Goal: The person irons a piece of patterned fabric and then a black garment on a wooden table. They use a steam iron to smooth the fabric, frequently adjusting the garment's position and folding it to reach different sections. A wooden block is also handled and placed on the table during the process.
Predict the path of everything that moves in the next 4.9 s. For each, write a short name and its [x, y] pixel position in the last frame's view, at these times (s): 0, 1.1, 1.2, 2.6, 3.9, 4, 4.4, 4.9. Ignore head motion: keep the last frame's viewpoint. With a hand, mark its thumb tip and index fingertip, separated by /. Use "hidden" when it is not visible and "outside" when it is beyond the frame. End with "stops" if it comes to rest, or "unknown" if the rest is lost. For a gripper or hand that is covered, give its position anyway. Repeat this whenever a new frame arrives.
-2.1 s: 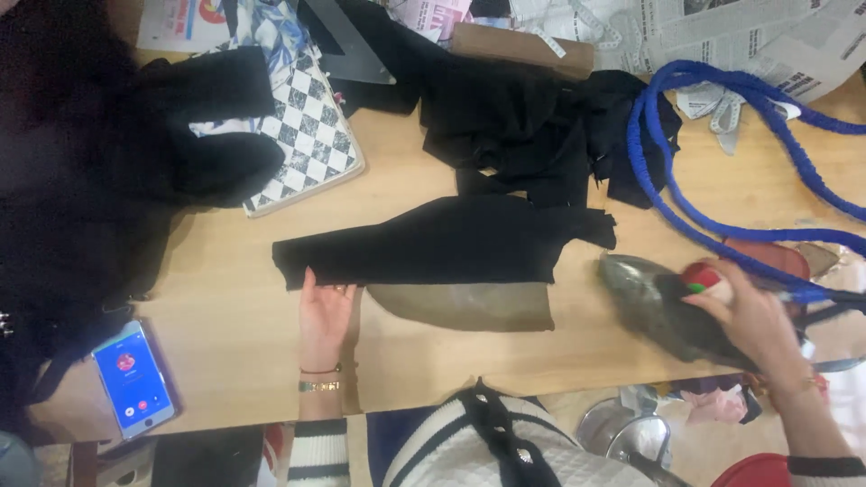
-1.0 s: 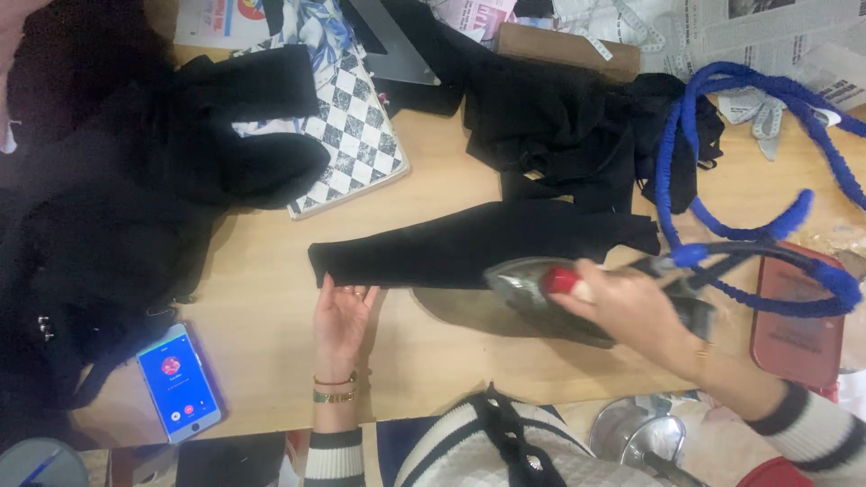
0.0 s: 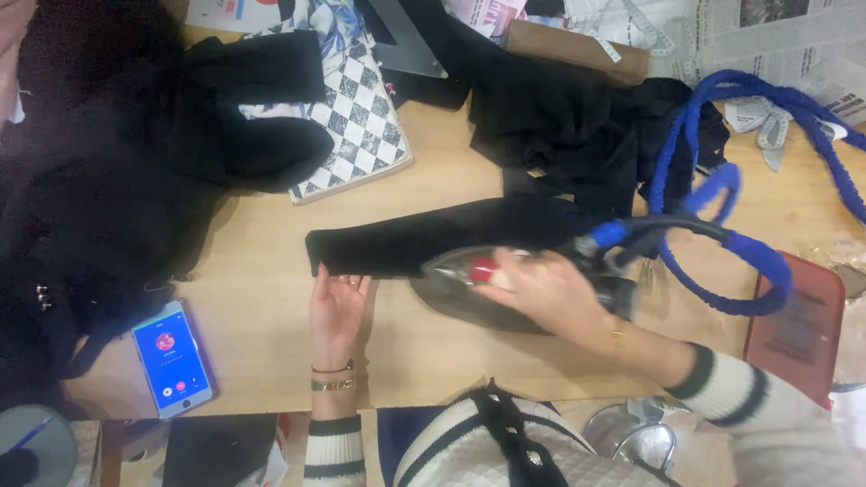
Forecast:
steam iron with red handle and blue hose: [511, 287] [626, 339] [587, 325] [529, 301] [795, 329] stops
black fabric sleeve piece: [467, 237] [442, 246] [438, 245] [446, 241] [460, 245] [460, 245] [452, 246] [445, 245]
left hand: [324, 270]/[334, 254] [306, 249]/[317, 248] [304, 253]/[311, 243] [407, 278]/[403, 260] [493, 327]/[495, 302] [472, 318]/[463, 285] [371, 281]/[352, 251] [337, 263]/[337, 248]
right hand: [483, 295]/[500, 260] [613, 343]/[639, 314] [570, 335]/[593, 306] [502, 319]/[525, 292] [822, 288]/[852, 268] [755, 286]/[788, 267] [535, 330]/[533, 298] [537, 318]/[539, 295]

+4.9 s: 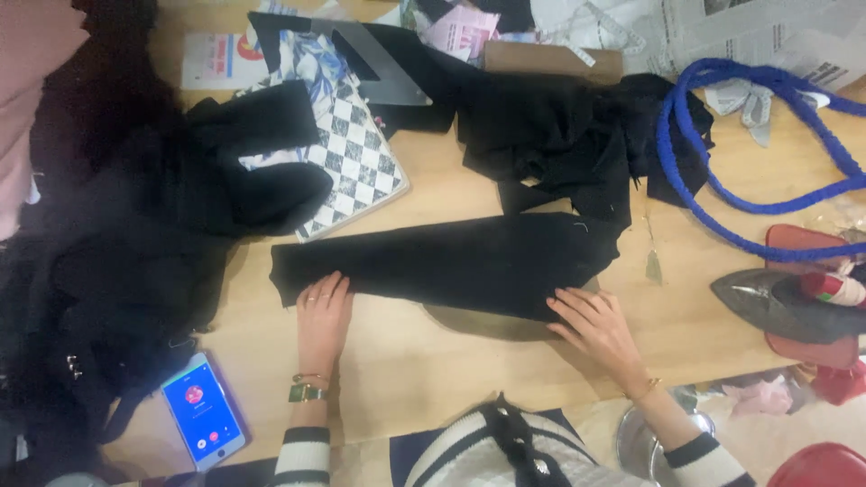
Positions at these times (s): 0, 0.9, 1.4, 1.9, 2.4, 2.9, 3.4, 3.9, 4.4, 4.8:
black fabric sleeve piece: [451, 265] [458, 251] [465, 229] [469, 228] [462, 238] [459, 240] [518, 233] [539, 232] [540, 229] [436, 278]
left hand: [349, 295]/[347, 281] [280, 221]/[275, 211] [403, 243]/[407, 220] [420, 240]/[428, 226] [407, 225]/[410, 222] [416, 247]/[416, 239] [377, 256]/[378, 251] [370, 259]/[371, 256] [358, 250]/[361, 248] [196, 262]/[225, 267]
right hand: [550, 325]/[548, 303] [614, 198]/[614, 183] [593, 266]/[600, 244] [601, 269]/[605, 251] [644, 235]/[627, 235] [551, 235]/[550, 233] [644, 226]/[641, 223] [677, 221]/[672, 221] [681, 228]/[676, 227] [581, 323]/[576, 315]

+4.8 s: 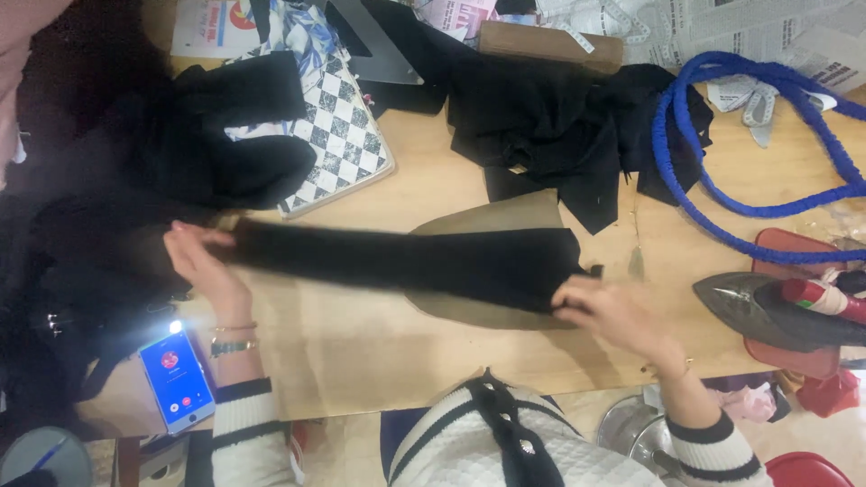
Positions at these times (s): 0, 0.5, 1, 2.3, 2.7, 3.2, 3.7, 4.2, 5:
black fabric sleeve piece: [413, 261] [437, 289] [436, 289] [460, 284] [450, 283] [457, 286] [455, 279] [441, 281] [438, 277]
left hand: [172, 229]/[202, 237] [302, 261]/[290, 254] [399, 264]/[397, 250] [467, 298]/[461, 278] [546, 357]/[551, 306] [564, 341]/[566, 301] [489, 329]/[482, 292] [508, 316]/[490, 274] [520, 321]/[504, 286]
right hand: [557, 315]/[553, 307] [568, 274]/[568, 282] [567, 252]/[573, 234] [582, 233]/[590, 212] [560, 301]/[571, 269] [588, 294]/[596, 267] [544, 308]/[547, 260] [540, 313]/[545, 259] [542, 318]/[550, 248]

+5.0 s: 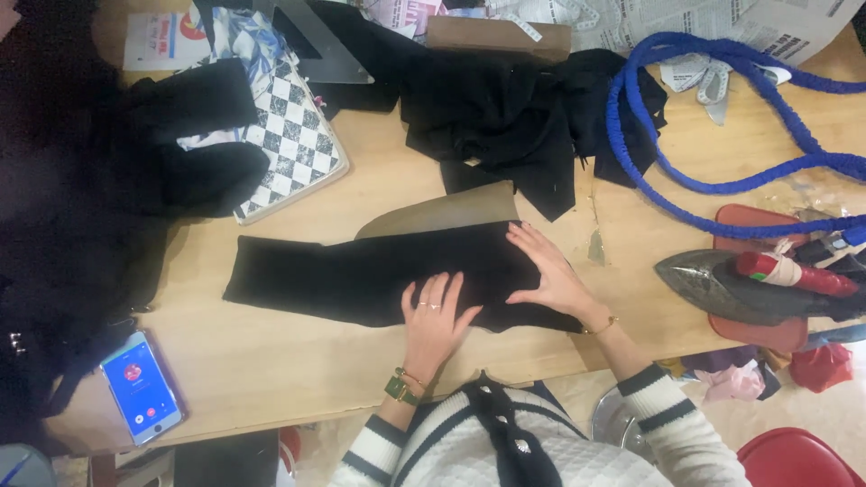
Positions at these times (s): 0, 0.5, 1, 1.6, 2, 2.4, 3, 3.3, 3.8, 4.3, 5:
steam iron with red handle and blue hose: [744, 283] [744, 283] [744, 283] [683, 296] [580, 287] [542, 290] [404, 289] [454, 287] [549, 294] [379, 283] [599, 302]
left hand: [480, 310]/[462, 277] [492, 311]/[474, 274] [520, 310]/[502, 271] [518, 312]/[501, 274] [507, 309]/[492, 279] [423, 305]/[406, 275] [346, 300]/[335, 275] [344, 299]/[336, 272] [349, 300]/[335, 275] [331, 301]/[322, 275] [406, 310]/[388, 274]
right hand: [502, 306]/[506, 236] [503, 312]/[507, 247] [720, 274]/[778, 226] [689, 293]/[708, 244] [575, 288]/[590, 251] [537, 293]/[555, 269] [370, 293]/[385, 264] [435, 289]/[451, 263] [540, 299]/[562, 265] [342, 292]/[356, 260] [599, 303]/[618, 273]

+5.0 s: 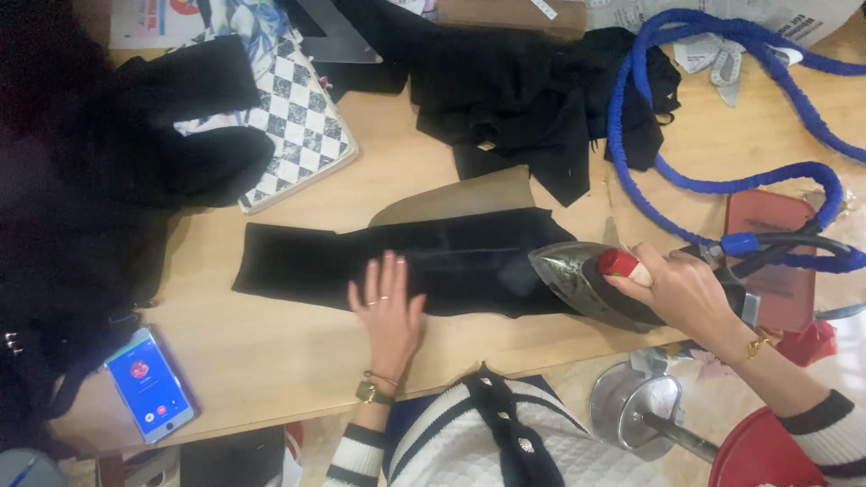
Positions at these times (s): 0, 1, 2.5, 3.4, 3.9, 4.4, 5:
steam iron with red handle and blue hose: [620, 284] [410, 262] [754, 262] stops
black fabric sleeve piece: [417, 265] [417, 265] [417, 265] [401, 281] [498, 260] [502, 263] [497, 268]
left hand: [422, 295]/[403, 259] [353, 300]/[331, 276] [476, 301]/[454, 263] [431, 336]/[443, 315] [582, 327]/[596, 305] [446, 310]/[422, 270] [429, 316]/[421, 283]
right hand: [618, 285]/[637, 254] [369, 272]/[381, 235] [775, 231]/[782, 234] [504, 248]/[513, 246] [603, 215]/[611, 203] [454, 230]/[447, 210] [436, 199]/[435, 178]

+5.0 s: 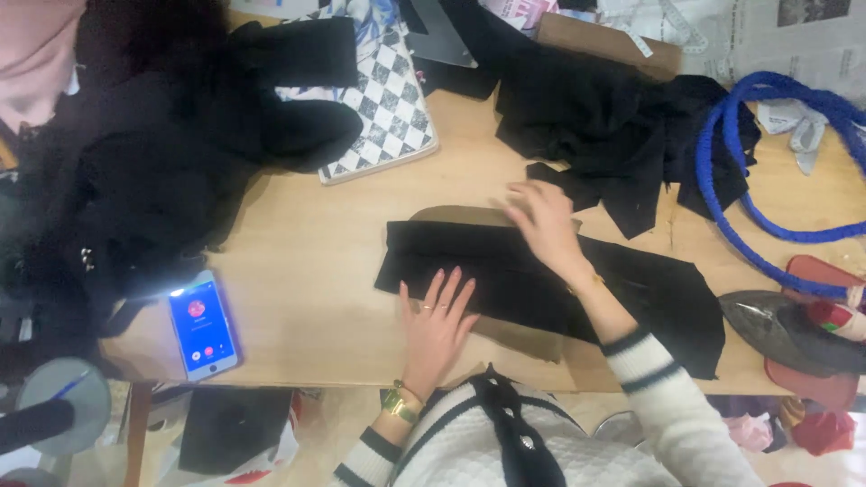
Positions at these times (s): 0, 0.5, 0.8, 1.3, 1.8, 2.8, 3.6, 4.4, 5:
steam iron with red handle and blue hose: [801, 331] [801, 331] [813, 334] [776, 340] [560, 291] [565, 283] [536, 288] [539, 282] [555, 283]
brown wooden block: [609, 45] [609, 45] [609, 45] [609, 45] [609, 45] [609, 45] [603, 47] outside [204, 361]
left hand: [479, 317]/[477, 283] [522, 299]/[507, 267] [502, 294]/[488, 263] [471, 285]/[455, 256] [430, 279]/[414, 250] [529, 33]/[549, 21] [589, 70]/[583, 27] [522, 18]/outside [231, 388]/[253, 355]
right hand: [507, 207]/[509, 186] [687, 297]/[713, 284] [813, 327]/[861, 296] [771, 335]/[806, 318] [533, 293]/[548, 265] [521, 291]/[544, 265] [492, 289]/[519, 268] [498, 293]/[523, 265] [516, 287]/[537, 254]

